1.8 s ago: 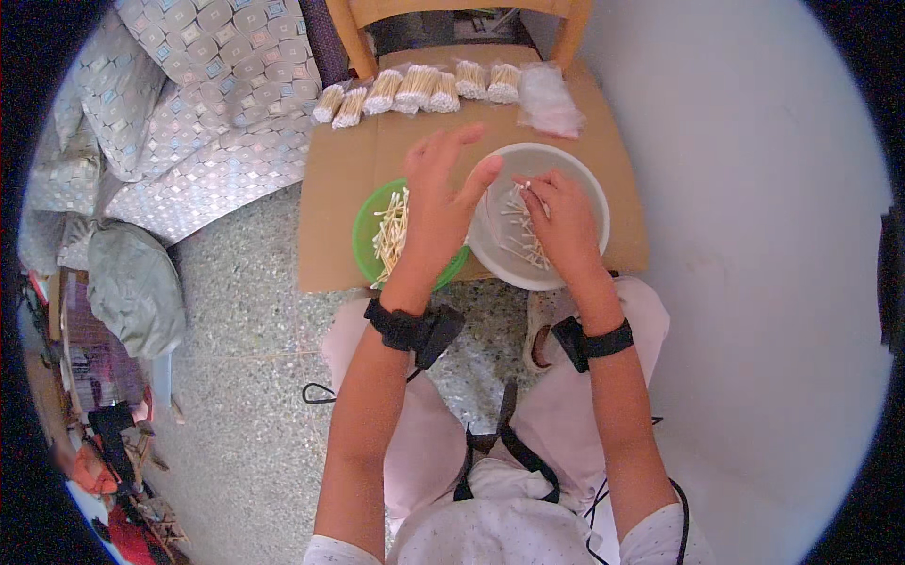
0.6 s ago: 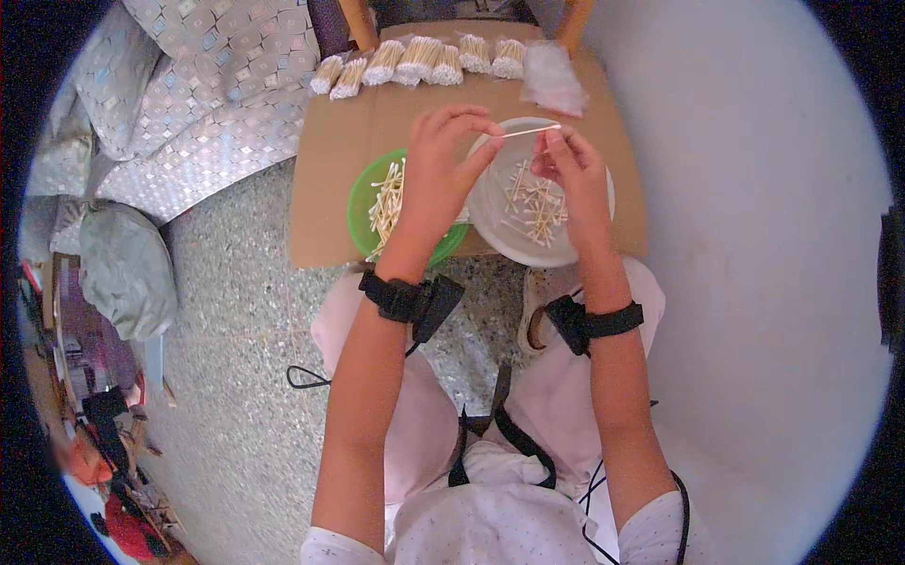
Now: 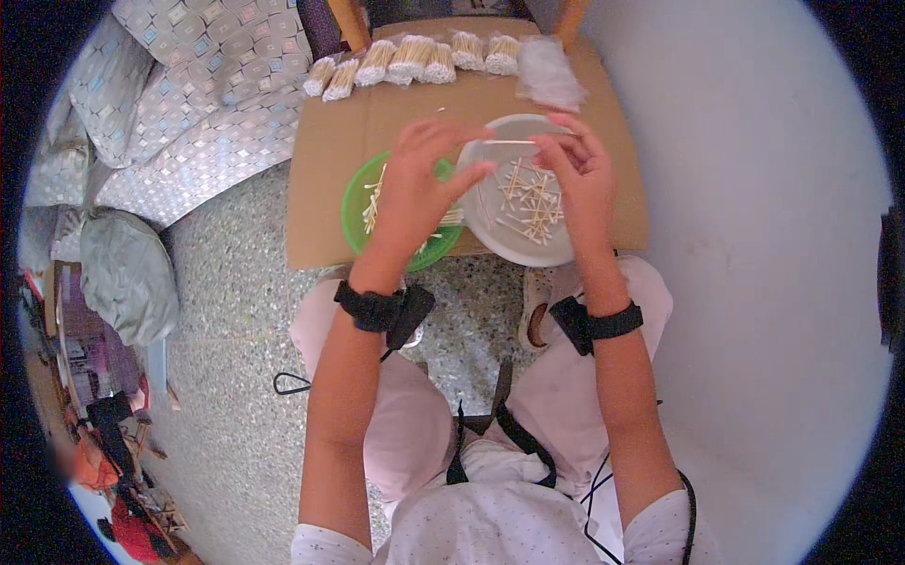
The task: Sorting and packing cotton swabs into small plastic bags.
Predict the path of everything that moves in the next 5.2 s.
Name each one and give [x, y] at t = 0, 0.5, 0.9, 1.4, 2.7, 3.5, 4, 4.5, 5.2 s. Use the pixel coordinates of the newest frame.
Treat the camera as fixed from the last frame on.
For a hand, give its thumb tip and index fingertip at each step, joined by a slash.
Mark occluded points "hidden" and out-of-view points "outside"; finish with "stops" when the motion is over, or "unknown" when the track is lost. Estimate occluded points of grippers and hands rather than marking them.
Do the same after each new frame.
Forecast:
small clear zip bag: [467, 201] [467, 195] [471, 194] [470, 192] [465, 200] [465, 200] [465, 200] [473, 197] [477, 184]
wooden cotton swab: [511, 141] [510, 175] [478, 186] hidden hidden hidden hidden hidden hidden
wooden cotton swab: hidden hidden hidden hidden [512, 180] [513, 153] [504, 147] [513, 162] [492, 185]
left hand: [483, 169]/[478, 140] [490, 224]/[481, 130] [492, 214]/[480, 127] [492, 207]/[478, 130] [386, 123]/[363, 90] [453, 151]/[452, 131] [471, 164]/[465, 153] [495, 221]/[483, 141] [486, 213]/[474, 144]
right hand: [539, 142]/[547, 122] [522, 170]/[537, 162] [490, 185]/[487, 186] [511, 229]/[513, 166] [514, 184]/[522, 173] [537, 152]/[536, 146] [528, 149]/[525, 132] [540, 152]/[547, 150] [517, 180]/[501, 169]

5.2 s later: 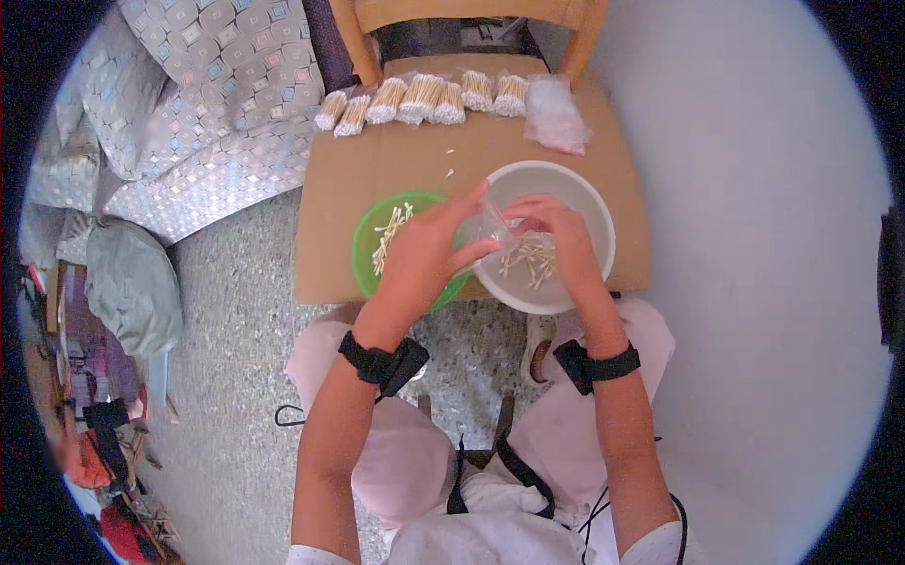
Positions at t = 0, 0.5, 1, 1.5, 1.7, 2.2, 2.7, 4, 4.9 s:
small clear zip bag: [484, 226] [479, 245] [495, 251] [511, 258] [511, 258] [511, 258] [511, 258] [469, 213] hidden
left hand: [492, 254]/[482, 186] [489, 230]/[481, 189] [551, 249]/[538, 193] [540, 209]/[526, 159] [538, 205]/[526, 161] [541, 199]/[533, 167] [551, 203]/[547, 172] [494, 231]/[476, 169] [427, 221]/[427, 193]
right hand: [522, 222]/[507, 211] [518, 276]/[508, 221] [545, 221]/[539, 211] [554, 201]/[544, 179] [554, 203]/[541, 178] [559, 199]/[553, 189] [568, 182]/[566, 142] [542, 191]/[541, 179] [445, 223]/[442, 222]

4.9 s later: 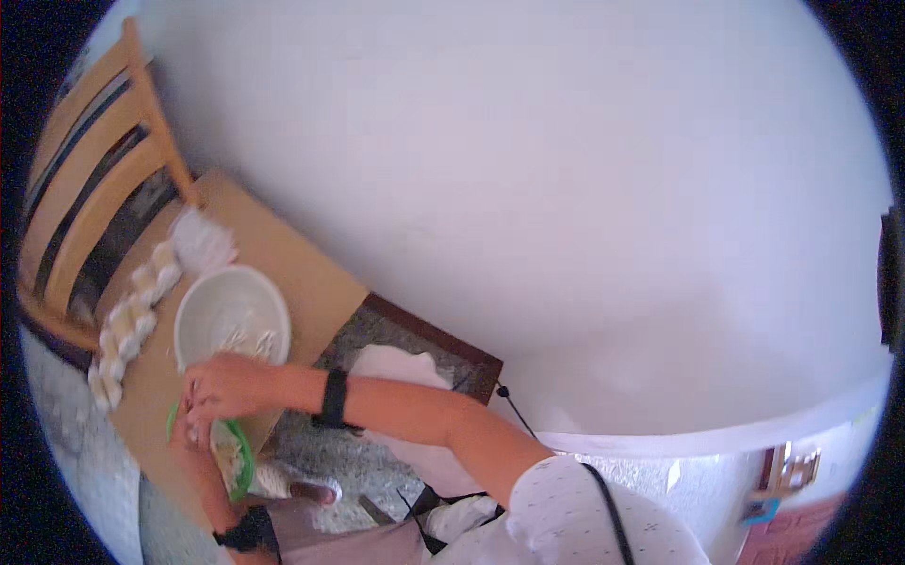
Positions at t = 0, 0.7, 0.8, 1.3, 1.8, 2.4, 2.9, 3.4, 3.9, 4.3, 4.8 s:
small clear zip bag: hidden [228, 387] [229, 385] [245, 368] [219, 385] [210, 397] stops
left hand: [204, 418]/[186, 398] [231, 381]/[206, 358] [232, 383]/[208, 358] [262, 365]/[216, 324] [250, 393]/[203, 357] [183, 374]/[158, 351] [268, 458]/[256, 439] [380, 463]/[369, 439] [397, 471]/[377, 441] [398, 481]/[380, 444] [154, 352]/[163, 335]
right hand: [201, 423]/[203, 417] [211, 360]/[216, 372] [212, 358]/[217, 369] [246, 350]/[235, 338] [256, 385]/[217, 346] [247, 348]/[225, 338] [219, 359]/[219, 350] [221, 341]/[217, 330] [214, 338]/[211, 325] [216, 340]/[209, 330] [206, 331]/[209, 330]

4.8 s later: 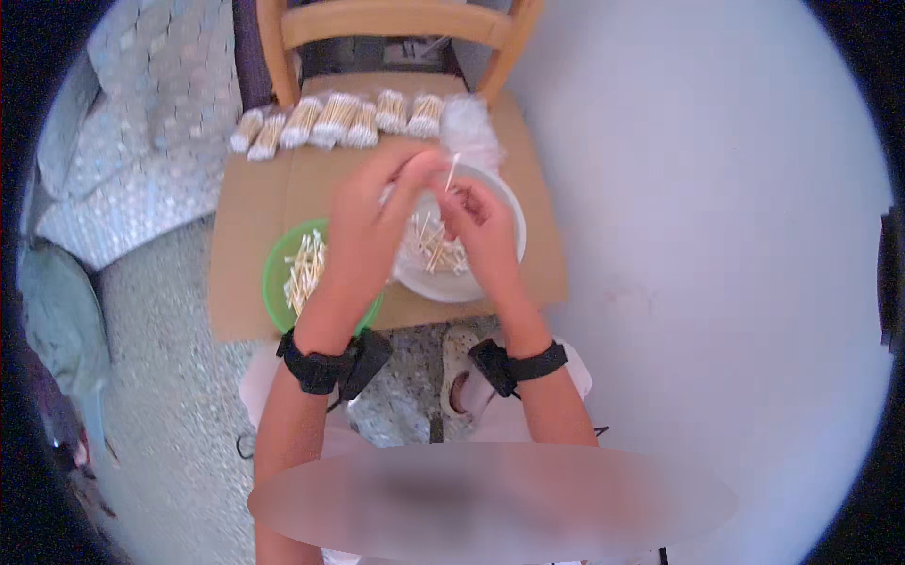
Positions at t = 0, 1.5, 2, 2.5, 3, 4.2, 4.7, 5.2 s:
small clear zip bag: [396, 251] [390, 246] [380, 240] [408, 187] [384, 199] hidden hidden hidden
wooden cotton swab: [451, 174] [414, 220] [391, 234] [425, 187] hidden hidden hidden hidden
left hand: [427, 167]/[438, 164] [396, 270]/[405, 200] [395, 234]/[390, 180] [350, 192]/[350, 189] [349, 166]/[359, 149] [546, 499]/[555, 481] [539, 507]/[559, 476] [558, 511]/[591, 463]
right hand: [440, 201]/[437, 202] [415, 223]/[417, 220] [403, 236]/[397, 231] [449, 190]/[439, 171] [451, 208]/[441, 194] unknown

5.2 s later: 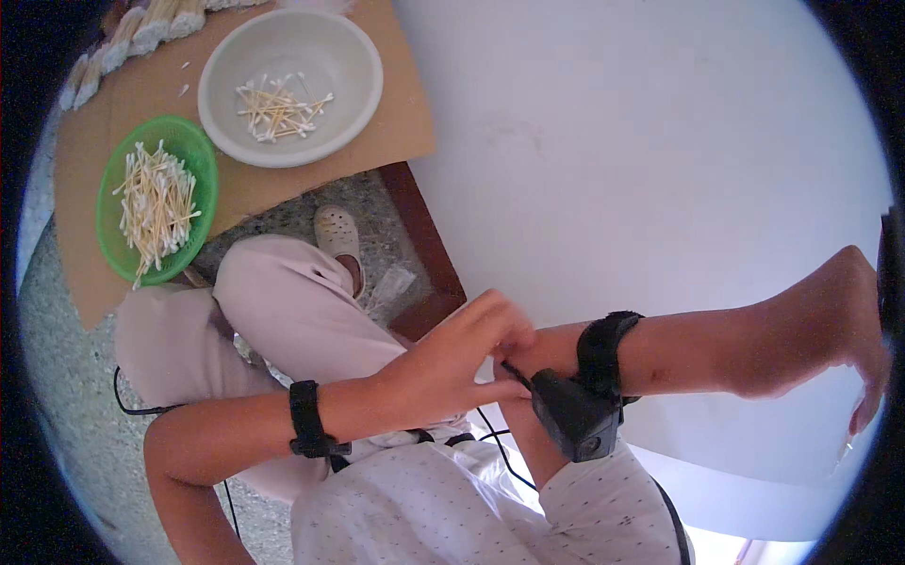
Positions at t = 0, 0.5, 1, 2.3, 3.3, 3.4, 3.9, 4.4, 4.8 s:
small clear zip bag: hidden hidden hidden hidden hidden hidden [439, 13] [247, 81] [228, 56]
left hand: [514, 393]/[535, 328] [552, 387]/[557, 322] [551, 378]/[566, 323] [540, 348]/[532, 293] [542, 354]/[557, 312] [528, 355]/[537, 324] [371, 75]/[322, 123] [261, 90]/[246, 16] [241, 95]/[225, 32]
right hand: [876, 314]/[862, 345] [849, 226]/[842, 258] [825, 201]/[824, 233] [780, 171]/[781, 177] [750, 90]/[739, 73] [752, 88]/[740, 71] [535, 7]/outside [301, 63]/[304, 58] [289, 60]/[265, 55]

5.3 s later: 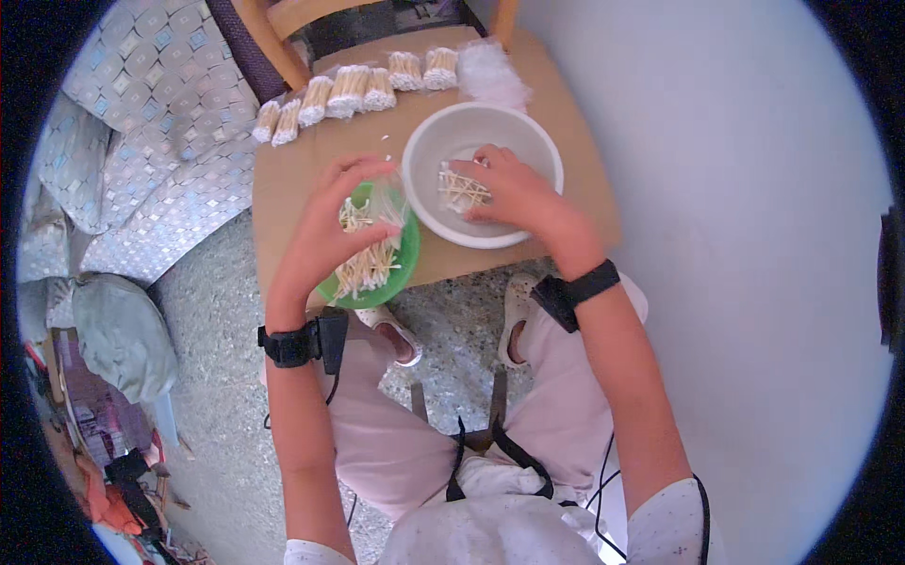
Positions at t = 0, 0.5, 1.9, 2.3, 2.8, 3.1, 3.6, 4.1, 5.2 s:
small clear zip bag: [387, 205] [421, 217] [421, 217] [421, 217] [421, 213] [425, 199] [421, 184] [455, 175] [432, 148]
wooden cotton swab: hidden [465, 176] [443, 145] [447, 147] [453, 134] [468, 153] [434, 172] hidden hidden
left hand: [393, 230]/[391, 175] [390, 185]/[392, 164] [418, 168]/[419, 159] [430, 174]/[420, 163] [448, 228]/[416, 129] [445, 226]/[429, 145] [443, 194]/[424, 157] [471, 177]/[439, 125] [392, 145]/[392, 138]
right hand: [473, 215]/[457, 168] [470, 187]/[469, 180] [456, 144]/[458, 137] [462, 145]/[449, 136] [486, 126]/[469, 118] [488, 144]/[470, 133] [446, 171]/[441, 159] [507, 152]/[502, 160] [477, 164]/[469, 156]

